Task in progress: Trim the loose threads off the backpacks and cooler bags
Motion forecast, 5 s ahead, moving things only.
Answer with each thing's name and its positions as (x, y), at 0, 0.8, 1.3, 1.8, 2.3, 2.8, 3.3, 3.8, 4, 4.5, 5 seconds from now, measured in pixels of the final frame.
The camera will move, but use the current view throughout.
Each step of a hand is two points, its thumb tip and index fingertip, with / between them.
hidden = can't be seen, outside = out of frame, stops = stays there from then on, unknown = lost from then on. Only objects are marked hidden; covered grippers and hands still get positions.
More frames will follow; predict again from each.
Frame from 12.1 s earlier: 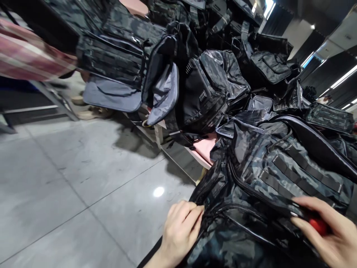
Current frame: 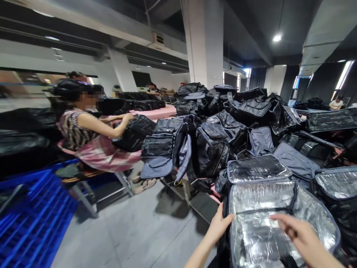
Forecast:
camouflage cooler backpack with silver lining: (273, 216) (288, 216) (276, 227) (269, 216) (266, 216) (261, 216) (261, 216) (259, 217) (259, 218) (259, 218) (282, 229)
red-handled thread snips: hidden hidden hidden outside outside outside (282, 254) outside outside outside outside
left hand: (233, 216)/(227, 202) (226, 197)/(226, 175) (232, 210)/(230, 199) (224, 235)/(219, 238) (225, 255)/(229, 245) unknown

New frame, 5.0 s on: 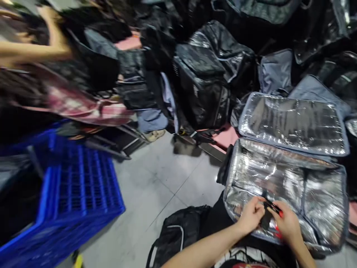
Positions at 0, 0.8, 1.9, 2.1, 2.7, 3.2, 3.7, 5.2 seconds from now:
camouflage cooler backpack with silver lining: (287, 179) (270, 169) (266, 168) (267, 168) (266, 167) (264, 165) (264, 164) (267, 167)
red-handled thread snips: (276, 210) (282, 232) (283, 201) (286, 207) (288, 212) (283, 210) (292, 213) (355, 244)
left hand: (266, 210)/(267, 204) (270, 202)/(269, 203) (269, 199)/(265, 199) (268, 199)/(265, 197) (266, 199)/(264, 196) (265, 203)/(265, 205) (271, 209)/(263, 211) (230, 190)/(222, 190)
right hand: (270, 208)/(269, 206) (274, 224)/(272, 223) (280, 199)/(277, 197) (283, 206)/(280, 204) (282, 210)/(279, 208) (272, 205)/(275, 211) (284, 200)/(287, 209) (346, 224)/(347, 228)

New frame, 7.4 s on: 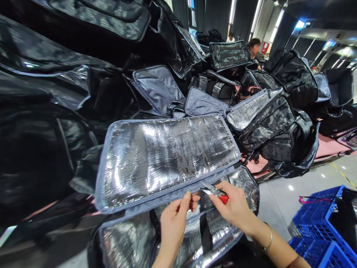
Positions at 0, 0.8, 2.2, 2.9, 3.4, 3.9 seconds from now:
camouflage cooler backpack with silver lining: (176, 208) (176, 208) (180, 198) stops
red-handled thread snips: (218, 194) (219, 198) (216, 164) (209, 162) (208, 162) hidden
left hand: (191, 194)/(197, 199) (193, 194)/(198, 198) (190, 176)/(189, 173) (187, 168)/(186, 174) stops
right hand: (214, 195)/(215, 192) (214, 200)/(214, 196) (206, 165)/(207, 167) (212, 162)/(209, 162) (207, 164)/(206, 163) (201, 169)/(201, 167)

